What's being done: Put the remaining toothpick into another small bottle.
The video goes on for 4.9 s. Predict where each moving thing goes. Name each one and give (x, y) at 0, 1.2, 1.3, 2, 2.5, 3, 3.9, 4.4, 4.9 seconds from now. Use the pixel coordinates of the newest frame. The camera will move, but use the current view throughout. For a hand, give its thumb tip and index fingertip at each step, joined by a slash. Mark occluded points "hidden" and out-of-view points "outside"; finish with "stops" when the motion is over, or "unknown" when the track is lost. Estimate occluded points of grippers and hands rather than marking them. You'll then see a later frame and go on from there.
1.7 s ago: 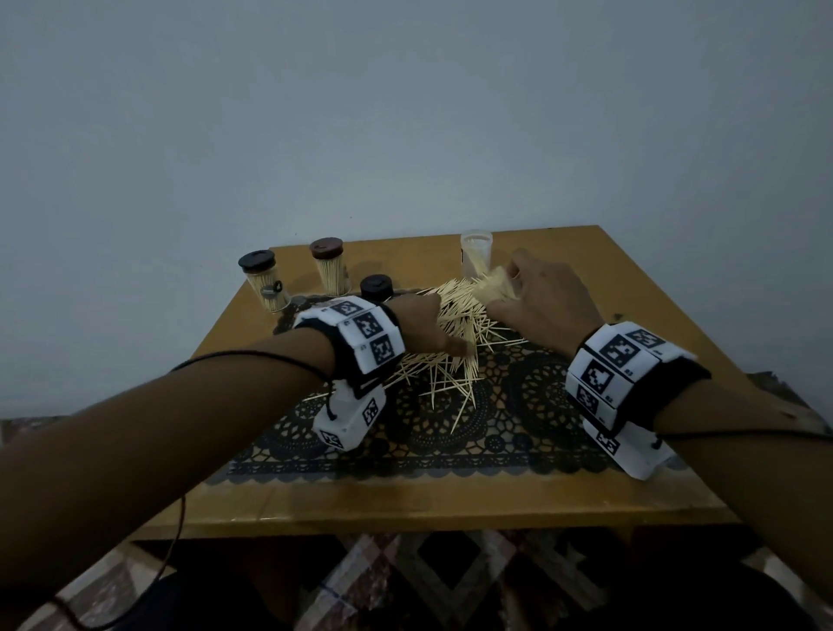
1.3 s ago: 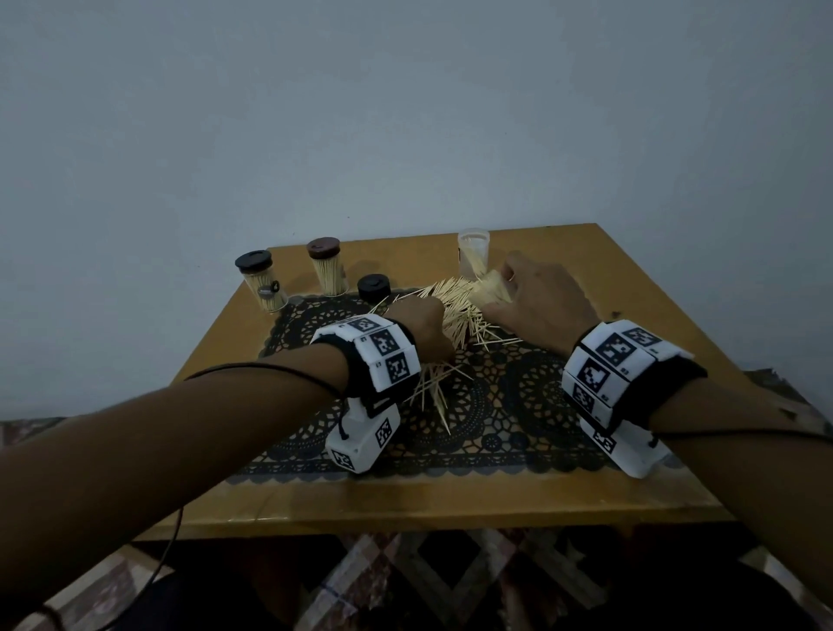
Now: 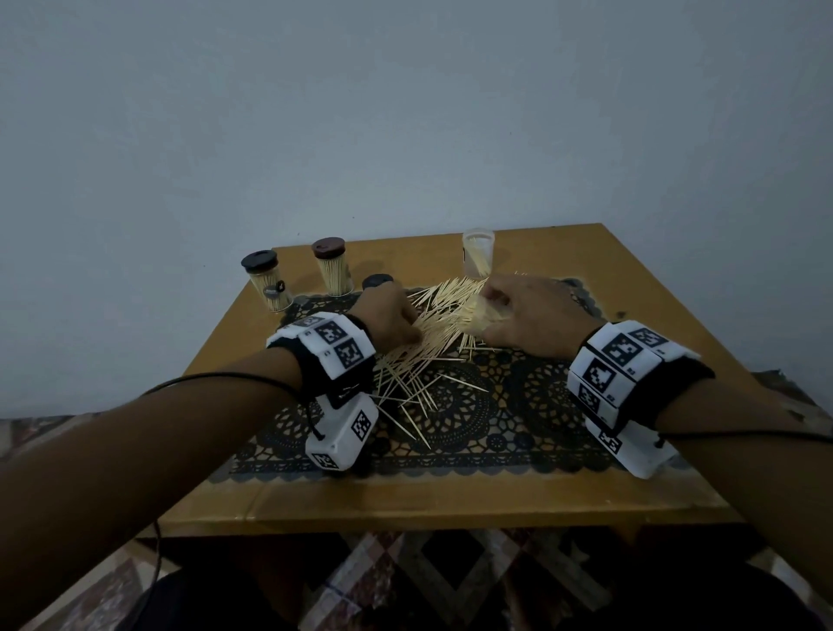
bunch of loose toothpicks: (436, 321) (442, 306) (442, 305) (446, 328) (442, 324) (453, 325) (451, 323) stops
left hand: (418, 335)/(401, 330) (455, 324)/(456, 305) (450, 323)/(453, 300) (421, 359)/(436, 336) (439, 342)/(440, 310) (446, 360)/(454, 327) (442, 348)/(452, 323) (434, 342)/(456, 308) (438, 345)/(460, 315)
right hand: (465, 332)/(482, 302) (466, 348)/(467, 313) (467, 346)/(466, 310) (464, 344)/(469, 312) (464, 344)/(468, 313) (465, 343)/(470, 314) (466, 340)/(467, 312) (464, 344)/(465, 312) (460, 345)/(460, 313)

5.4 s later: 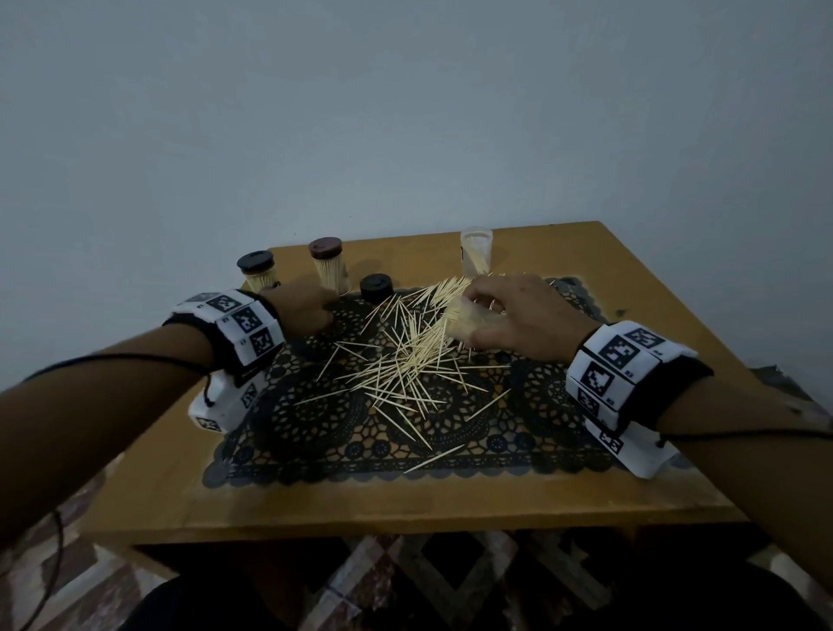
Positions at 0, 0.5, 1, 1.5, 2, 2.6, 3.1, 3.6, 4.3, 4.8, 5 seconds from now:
small clear plastic toothpick bottle: (471, 320) (471, 321) (486, 293) (531, 277) (544, 277) (577, 252) (556, 257) (532, 259) (458, 307) (456, 320) (451, 321)
bunch of loose toothpicks: (416, 349) (416, 349) (430, 338) (458, 323) (462, 328) (460, 338) (454, 335) (439, 333) (415, 326) (421, 325) (425, 319)
left hand: (329, 310)/(337, 305) (350, 341)/(353, 328) (416, 329)/(398, 339) (473, 299)/(471, 277) (467, 315)/(458, 309) (504, 311)/(492, 302) (455, 319)/(442, 325) (457, 368)/(418, 309) (416, 313)/(409, 305) (412, 319)/(422, 319) (428, 320)/(431, 310)
right hand: (460, 340)/(463, 307) (459, 342)/(462, 308) (473, 310)/(486, 283) (516, 291)/(529, 264) (529, 290)/(537, 266) (560, 261)/(574, 241) (539, 266)/(553, 247) (517, 267)/(529, 242) (448, 325)/(454, 294) (451, 341)/(452, 307) (446, 342)/(447, 311)

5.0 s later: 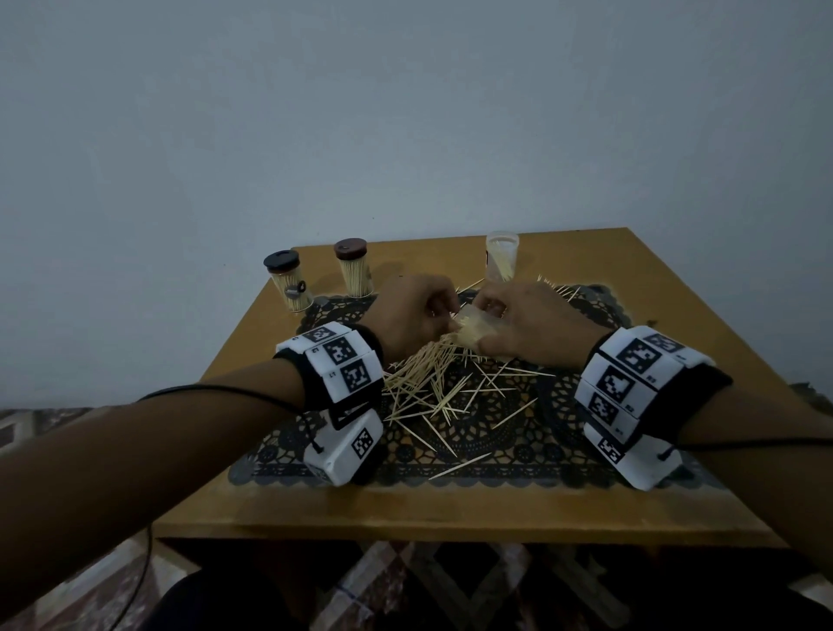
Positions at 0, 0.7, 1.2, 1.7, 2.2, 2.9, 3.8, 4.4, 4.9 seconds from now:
left hand: (454, 324)/(457, 314) (445, 359)/(415, 345) (422, 350)/(416, 354) (418, 326)/(422, 318) (446, 331)/(455, 326) (462, 341)/(489, 295) (437, 352)/(469, 321) (439, 347)/(462, 321) (450, 358)/(458, 298)

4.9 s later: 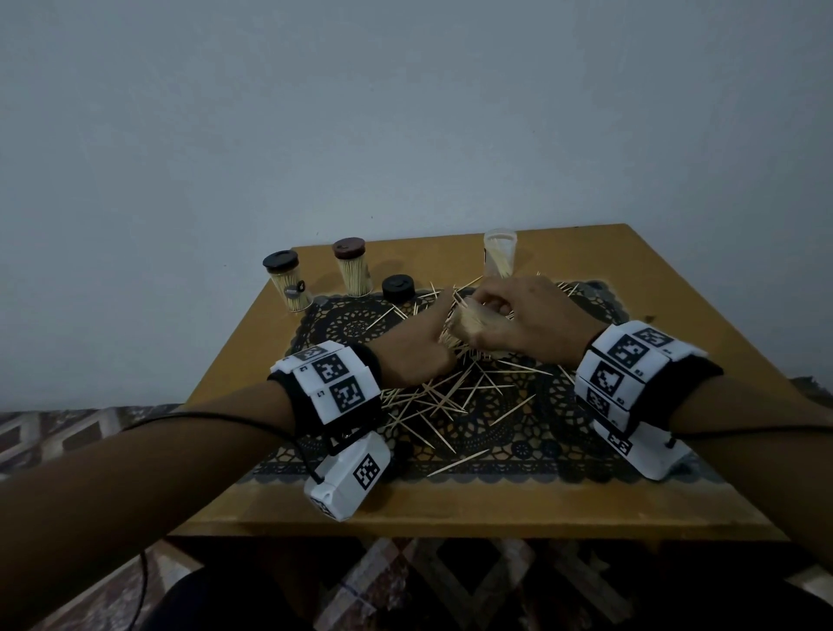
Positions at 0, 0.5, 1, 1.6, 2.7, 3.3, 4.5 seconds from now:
bunch of loose toothpicks: (456, 328) (453, 329) (435, 344) (434, 344) (444, 323) (454, 316) (459, 322)
left hand: (449, 356)/(456, 296) (451, 350)/(468, 310) (414, 342)/(440, 312) (429, 359)/(417, 337) (430, 325)/(435, 330) (453, 328)/(455, 306) (438, 345)/(451, 345)

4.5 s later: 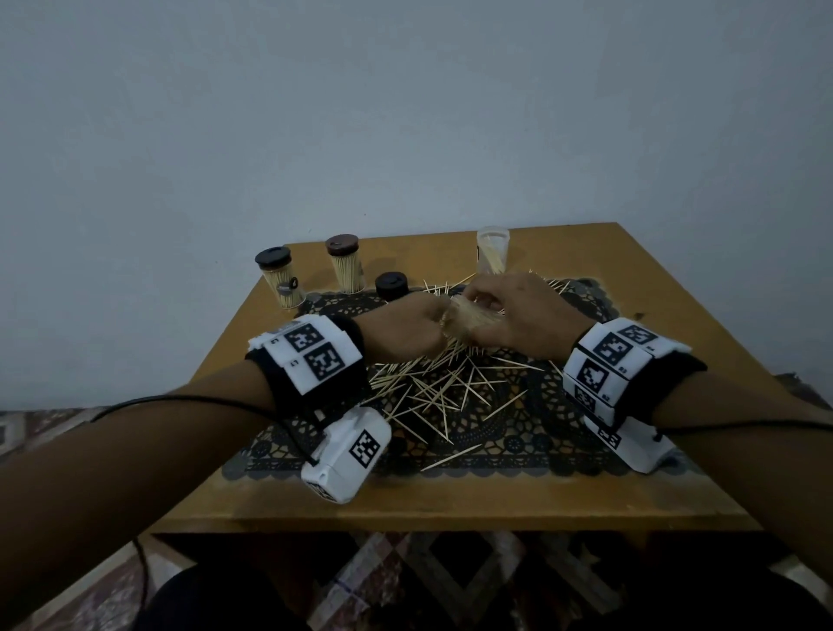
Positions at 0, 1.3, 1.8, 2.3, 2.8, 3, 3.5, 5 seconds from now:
small clear plastic toothpick bottle: (471, 319) (469, 321) (459, 317) (464, 318) (485, 309) (490, 307) (492, 308) (483, 322)
bunch of loose toothpicks: (452, 319) (443, 321) (423, 358) (423, 358) (443, 333) (455, 328) (465, 322) (443, 319)
left hand: (431, 341)/(444, 341) (418, 324)/(454, 304) (430, 315)/(447, 296) (426, 322)/(435, 299) (453, 355)/(414, 342) (470, 349)/(428, 330) (458, 336)/(440, 328) (430, 323)/(428, 304)
right hand: (462, 337)/(466, 307) (457, 339)/(456, 306) (459, 337)/(458, 301) (463, 336)/(468, 304) (475, 323)/(494, 298) (477, 320)/(498, 294) (475, 317)/(503, 295) (476, 347)/(477, 309)

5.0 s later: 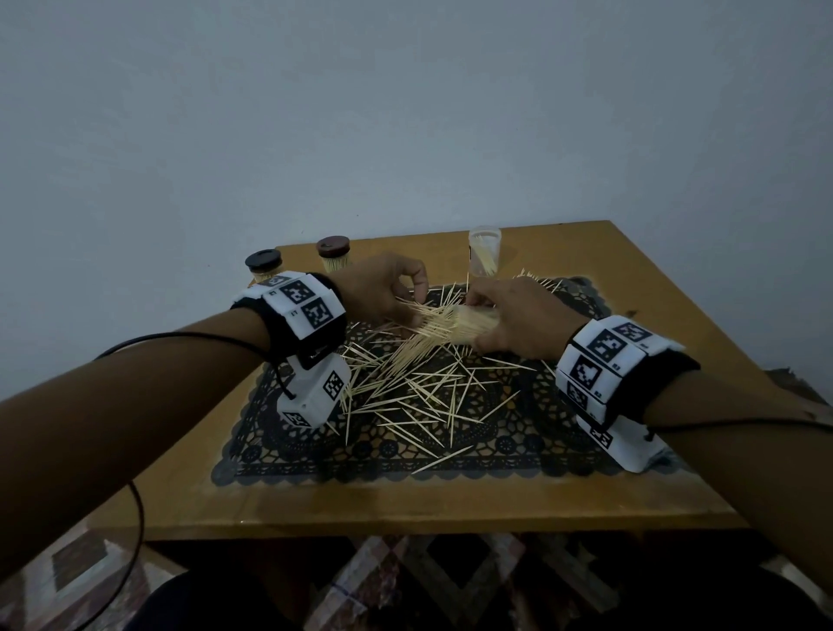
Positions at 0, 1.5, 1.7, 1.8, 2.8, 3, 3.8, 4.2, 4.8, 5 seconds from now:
left hand: (421, 324)/(419, 305) (429, 351)/(424, 316) (437, 343)/(428, 297) (432, 337)/(430, 271) (421, 338)/(440, 314) (429, 323)/(422, 311) (441, 323)/(440, 312) (435, 317)/(443, 306) (420, 300)/(433, 299) (436, 316)/(440, 316)

